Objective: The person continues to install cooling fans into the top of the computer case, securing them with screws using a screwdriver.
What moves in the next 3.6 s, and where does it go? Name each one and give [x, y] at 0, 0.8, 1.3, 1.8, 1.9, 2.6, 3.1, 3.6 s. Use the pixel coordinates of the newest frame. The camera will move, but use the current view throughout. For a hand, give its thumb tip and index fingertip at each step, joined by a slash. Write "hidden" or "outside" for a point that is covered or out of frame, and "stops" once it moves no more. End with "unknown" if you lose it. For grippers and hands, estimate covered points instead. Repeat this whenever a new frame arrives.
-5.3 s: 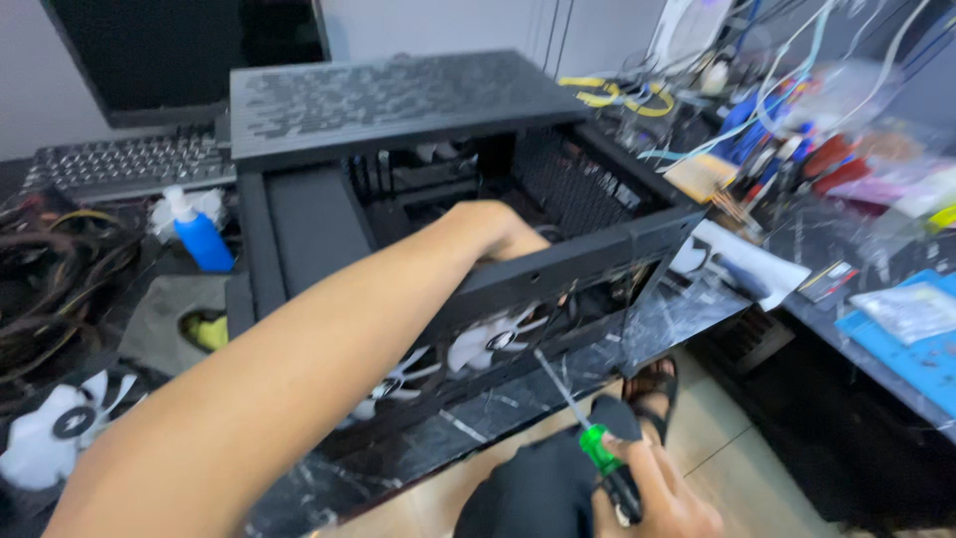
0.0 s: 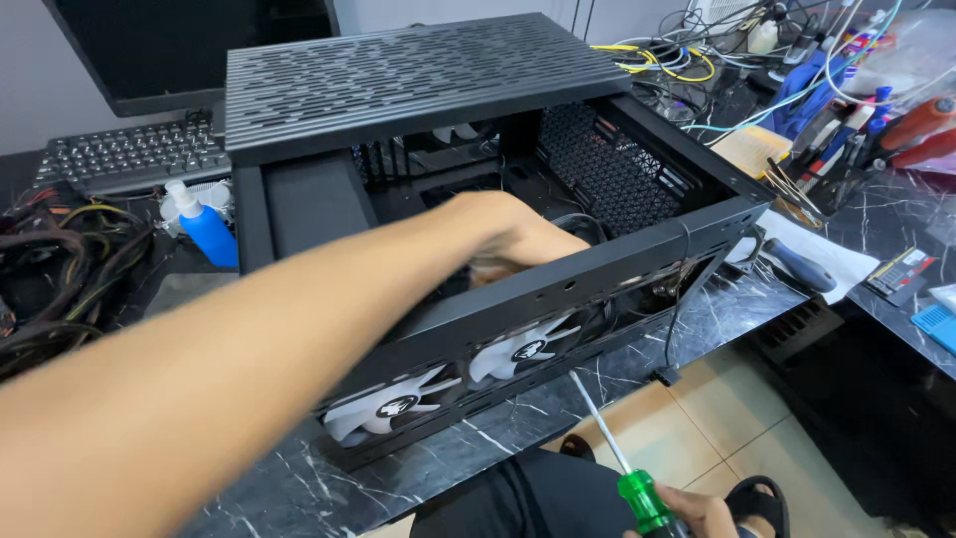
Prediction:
green-handled screwdriver: [630, 478] [623, 468] [631, 459] stops
left hand: [602, 301]/[578, 346] [617, 300]/[589, 337] [607, 302]/[586, 333] [621, 300]/[587, 335] [621, 301]/[588, 335] [593, 304]/[578, 334] [597, 303]/[587, 333] [568, 247]/[575, 272]
right hand: [641, 534]/[659, 490] [628, 507]/[666, 501] [630, 521]/[637, 484] unknown

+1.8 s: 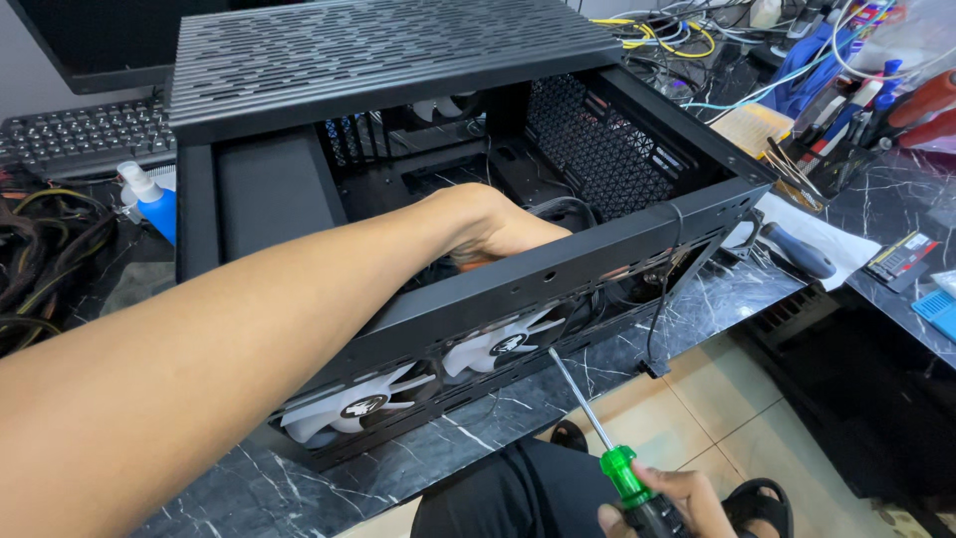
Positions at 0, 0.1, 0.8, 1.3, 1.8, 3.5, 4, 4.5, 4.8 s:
green-handled screwdriver: [617, 456] [616, 457] [614, 453] [616, 454] [613, 454] hidden [657, 454] [752, 399] [728, 389]
thin black fan cable: [675, 250] [675, 250] [675, 250] [675, 250] [675, 250] [675, 250] [647, 188] [620, 129] [585, 87]
left hand: [603, 292]/[568, 329] [603, 293]/[569, 329] [575, 296]/[559, 327] [578, 295]/[567, 326] [546, 236]/[553, 262] [587, 298]/[561, 256] [625, 246]/[670, 261] [535, 134]/[588, 95] [458, 121]/[510, 66]

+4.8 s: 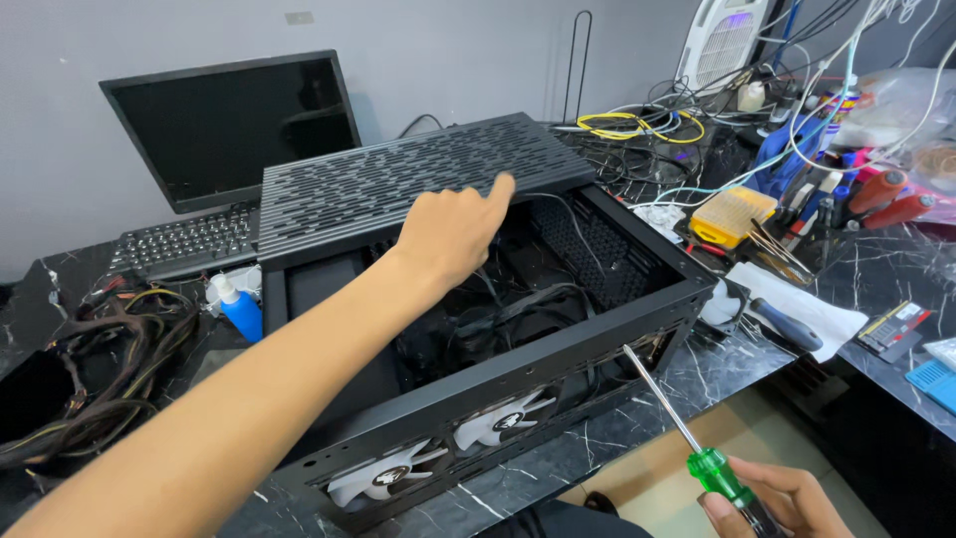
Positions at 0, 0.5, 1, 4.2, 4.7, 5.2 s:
green-handled screwdriver: [704, 459] [661, 493] [626, 521] hidden [870, 483] [893, 453]
black cooling fan with white blades: [719, 305] [719, 305] [719, 305] [710, 293] [785, 318] [818, 398]
left hand: [466, 236]/[504, 195] [482, 318]/[519, 304] [619, 366]/[533, 389] [712, 347]/[726, 343] [778, 368]/[781, 373] [789, 444]/[787, 449]

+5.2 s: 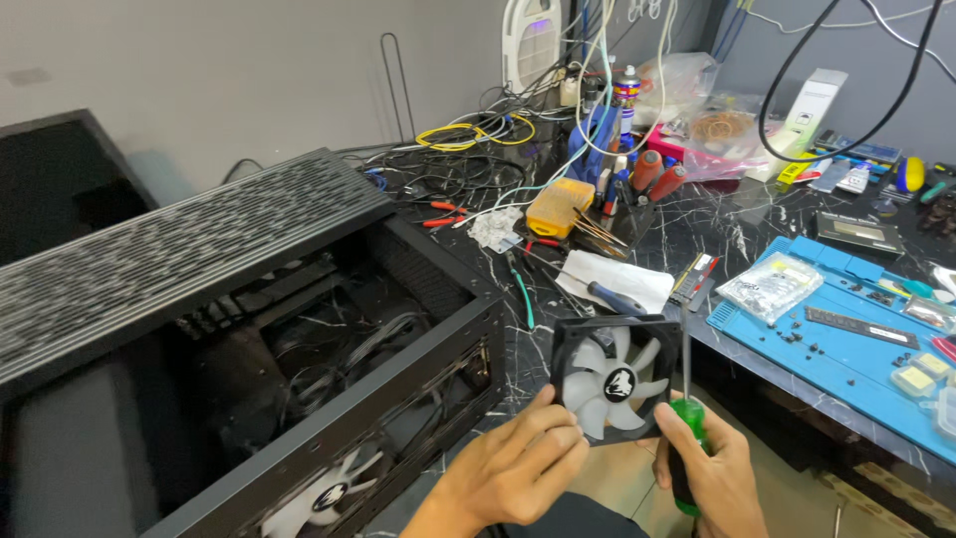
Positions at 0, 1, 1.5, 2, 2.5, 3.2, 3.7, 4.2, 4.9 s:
green-handled screwdriver: [687, 409] [648, 357] [595, 346] [474, 363] [546, 383] [565, 409] [478, 424] [488, 405] [502, 404]
black cooling fan with white blades: [617, 381] [513, 299] [473, 325] [426, 320] [373, 360] [398, 389] [371, 366] [374, 363] [388, 360]
left hand: [575, 449]/[580, 451] [452, 338]/[481, 323] [408, 350]/[417, 371] [443, 291]/[388, 280] [379, 346]/[380, 374] [430, 337]/[442, 368] [397, 312]/[393, 353] [395, 306]/[382, 354] [407, 308]/[391, 372]
right hand: [657, 412]/[646, 435] [621, 360]/[602, 350] [555, 358]/[556, 329] [432, 391]/[447, 368] [508, 403]/[511, 368] [529, 428]/[534, 418] [447, 447]/[456, 394] [453, 421]/[457, 391] [461, 408]/[478, 395]

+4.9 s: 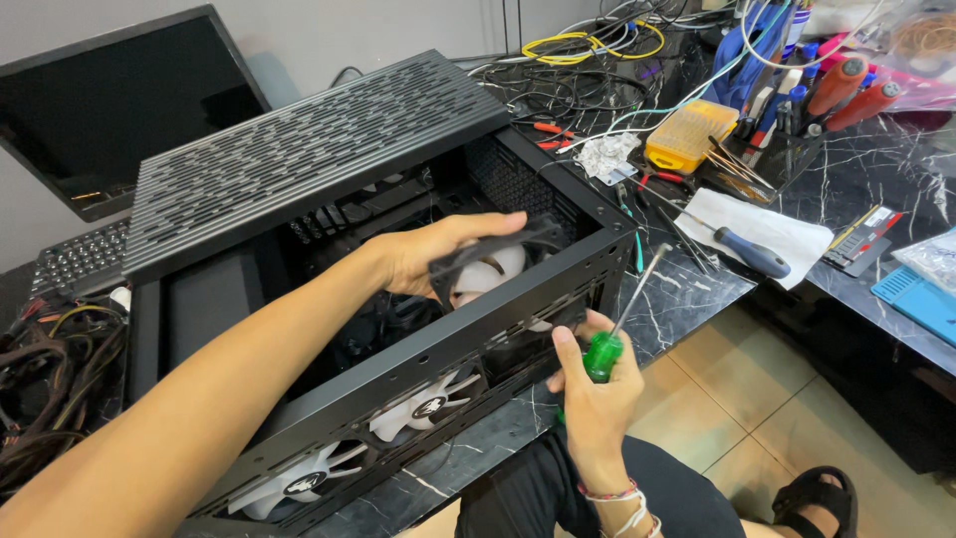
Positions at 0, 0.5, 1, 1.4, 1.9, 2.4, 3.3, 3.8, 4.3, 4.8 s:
green-handled screwdriver: [609, 342] [621, 346] [594, 331] [599, 331] [602, 328] [606, 339] [607, 345] [617, 354] [616, 353] [607, 352]
black cooling fan with white blades: [499, 279] [499, 275] [495, 273] [486, 291] [514, 280] [518, 284] [517, 287] [526, 304] [524, 302] [522, 329]
left hand: [524, 226]/[501, 292] [518, 218]/[498, 282] [518, 215]/[490, 280] [515, 315]/[544, 319] [489, 311]/[510, 308] [479, 345]/[473, 341] [441, 260]/[408, 261] [513, 312]/[505, 309] [508, 299]/[501, 279] [481, 287]/[518, 273]
right hand: [564, 340]/[583, 329] [566, 342]/[590, 336] [551, 329]/[572, 318] [555, 331]/[556, 352] [566, 327]/[552, 357] [569, 339]/[565, 351] [569, 345]/[564, 358] [577, 352]/[570, 369] [575, 353]/[570, 369] [565, 353]/[580, 336]

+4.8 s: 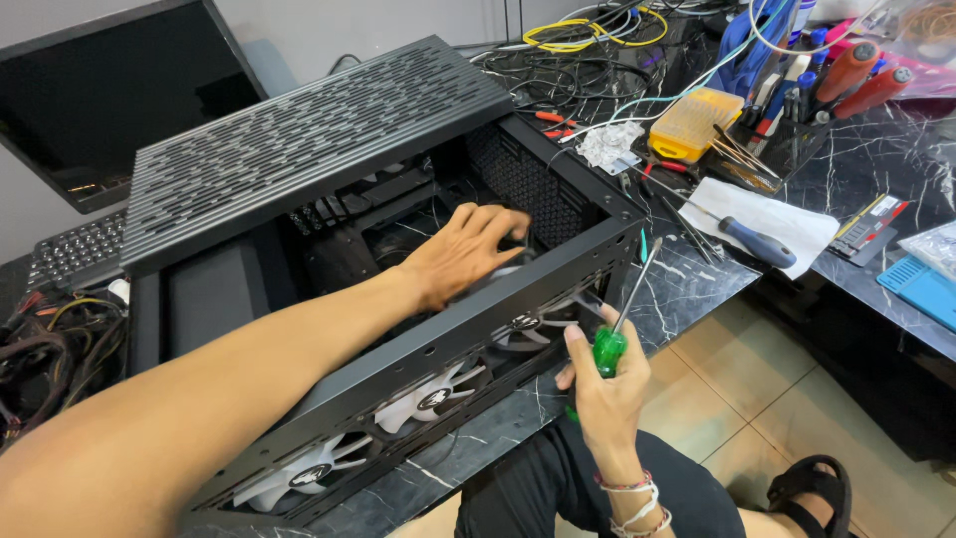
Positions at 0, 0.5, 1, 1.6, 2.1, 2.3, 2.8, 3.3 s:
green-handled screwdriver: [612, 338] [598, 341] [608, 353] [635, 375] [638, 381] [632, 375] stops
black cooling fan with white blades: [526, 315] [515, 317] [530, 330] [539, 323] stops
left hand: [485, 274]/[522, 259] [501, 274]/[494, 293] [506, 315]/[532, 330] [530, 286]/[546, 314] [527, 291]/[544, 320] [530, 292]/[543, 322] [526, 298]/[532, 330] [533, 289]/[540, 326]
right hand: [570, 339]/[585, 321] [568, 338]/[585, 333] [583, 350]/[591, 338] [604, 375]/[612, 370] [606, 380]/[613, 379] [604, 376]/[611, 371] stops

